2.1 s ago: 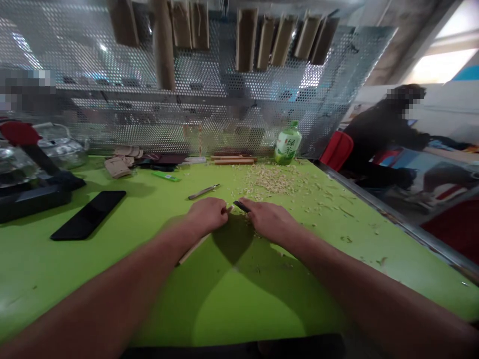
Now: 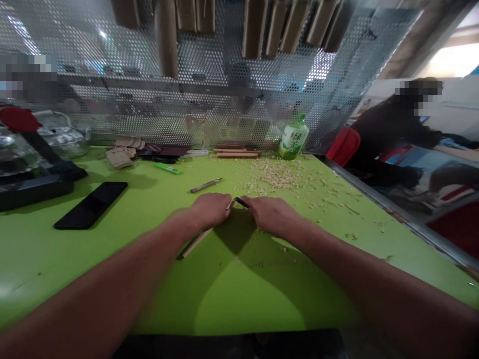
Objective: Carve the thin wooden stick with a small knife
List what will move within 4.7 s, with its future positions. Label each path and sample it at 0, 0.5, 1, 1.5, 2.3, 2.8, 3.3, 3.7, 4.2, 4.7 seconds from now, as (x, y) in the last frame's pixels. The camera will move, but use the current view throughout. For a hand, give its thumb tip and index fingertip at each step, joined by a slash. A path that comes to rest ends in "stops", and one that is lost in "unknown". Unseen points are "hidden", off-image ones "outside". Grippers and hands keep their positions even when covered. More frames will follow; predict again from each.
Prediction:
thin wooden stick: (206, 233) (206, 233) (203, 235) (204, 237) (204, 240) (209, 228) (206, 237) (209, 202) (224, 183) (228, 187)
red and black utility knife: (249, 206) (248, 207) (247, 204) (247, 205) (249, 205) (248, 207) (248, 204) (260, 179) (266, 182) (262, 193)
left hand: (231, 207)/(225, 210) (230, 207)/(225, 210) (229, 208)/(225, 211) (230, 207)/(227, 210) (230, 208)/(230, 210) (228, 205)/(224, 211) (232, 201)/(226, 207) (230, 174)/(231, 182) (238, 181)/(240, 173) (242, 187)/(244, 178)
right hand: (251, 209)/(240, 199) (251, 209)/(242, 202) (246, 207)/(243, 209) (246, 206)/(243, 208) (249, 208)/(245, 208) (244, 204)/(243, 208) (249, 204)/(241, 199) (259, 186)/(254, 170) (265, 181)/(253, 188) (255, 196)/(265, 206)

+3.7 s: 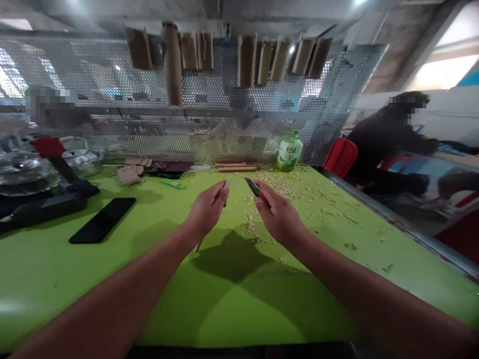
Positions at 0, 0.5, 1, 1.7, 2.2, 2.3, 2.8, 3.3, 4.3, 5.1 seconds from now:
thin wooden stick: (211, 214) (224, 197) (229, 201) (227, 207) (228, 203) (229, 202) (229, 205) (232, 205) (230, 208) (227, 202)
red and black utility knife: (258, 192) (262, 195) (259, 205) (258, 210) (260, 203) (261, 202) (256, 211) (257, 208) (255, 212) (260, 205)
left hand: (229, 188)/(231, 195) (237, 194)/(239, 187) (241, 200)/(243, 192) (250, 212)/(239, 204) (248, 206)/(236, 207) (249, 207)/(236, 206) (251, 209)/(238, 209) (247, 204)/(231, 212) (251, 210)/(236, 213) (248, 205)/(229, 210)
right hand: (257, 198)/(252, 184) (261, 194)/(251, 201) (252, 209)/(264, 218) (246, 214)/(260, 220) (250, 207)/(261, 214) (251, 207)/(262, 214) (245, 215)/(260, 223) (246, 212)/(261, 219) (245, 216)/(260, 225) (251, 208)/(262, 217)

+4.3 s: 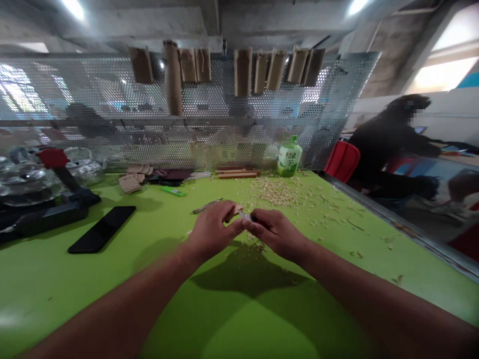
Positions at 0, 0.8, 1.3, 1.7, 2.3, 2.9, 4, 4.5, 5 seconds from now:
thin wooden stick: (228, 215) (225, 210) (224, 211) (227, 207) (226, 207) (218, 251) (220, 244) (213, 233) (217, 244)
red and black utility knife: (254, 219) (259, 212) (263, 213) (263, 211) (265, 210) (255, 211) (266, 199) (249, 187) (246, 204)
left hand: (249, 217)/(235, 221) (246, 213)/(227, 218) (238, 207)/(230, 211) (237, 206)/(234, 207) (237, 204)/(232, 217) (239, 210)/(240, 214) (237, 204)/(240, 210) (231, 195)/(232, 198) (237, 206)/(237, 210)
right hand: (243, 224)/(259, 233) (250, 215)/(262, 225) (251, 217)/(255, 215) (253, 214)/(249, 213) (253, 210)/(254, 209) (246, 216)/(249, 217) (256, 200)/(263, 209) (241, 191)/(248, 198) (241, 205)/(249, 213)

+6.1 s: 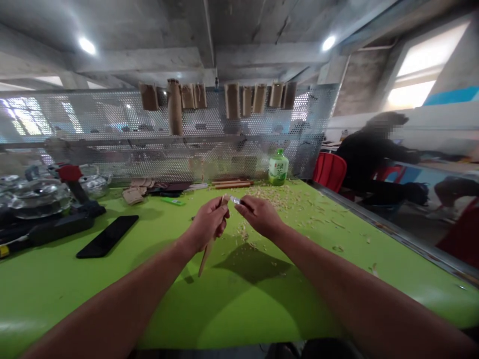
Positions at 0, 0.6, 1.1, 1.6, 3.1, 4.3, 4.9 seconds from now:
red and black utility knife: (242, 204) (262, 191) (244, 204) (245, 201) (241, 205) (242, 203) (249, 200)
left hand: (230, 205)/(229, 211) (237, 211)/(234, 221) (231, 206)/(232, 215) (232, 208)/(231, 218) (231, 207)/(229, 211) (232, 209)/(231, 215) (230, 204)/(234, 204)
right hand: (236, 206)/(245, 214) (252, 191)/(258, 202) (237, 207)/(246, 214) (242, 199)/(249, 208) (234, 208)/(243, 214) (240, 201)/(247, 208) (241, 202)/(249, 210)

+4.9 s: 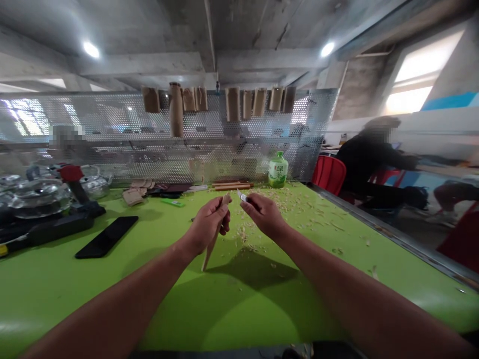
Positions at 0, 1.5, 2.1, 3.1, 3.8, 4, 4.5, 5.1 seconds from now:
thin wooden stick: (215, 235) (214, 235) (209, 231) (218, 209) (221, 210) (221, 210) (223, 228) (222, 230)
red and black utility knife: (249, 201) (247, 205) (252, 202) (245, 213) (243, 216) (247, 209) (248, 223) (250, 228)
left hand: (230, 205)/(234, 205) (229, 203)/(232, 210) (230, 202)/(222, 211) (230, 207)/(231, 206) (236, 215)/(226, 215) (232, 211)/(228, 212) (227, 229)/(221, 233) (223, 232)/(224, 234)
right hand: (241, 203)/(249, 211) (238, 209)/(247, 214) (239, 208)/(251, 211) (237, 216)/(250, 222) (235, 220)/(247, 226) (237, 213)/(245, 213) (244, 224)/(245, 224) (244, 226)/(242, 227)

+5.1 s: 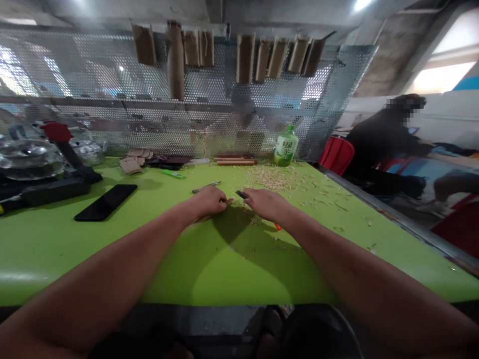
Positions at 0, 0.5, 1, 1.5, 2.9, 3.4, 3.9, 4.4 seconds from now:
thin wooden stick: (224, 203) (209, 216) (209, 218) stops

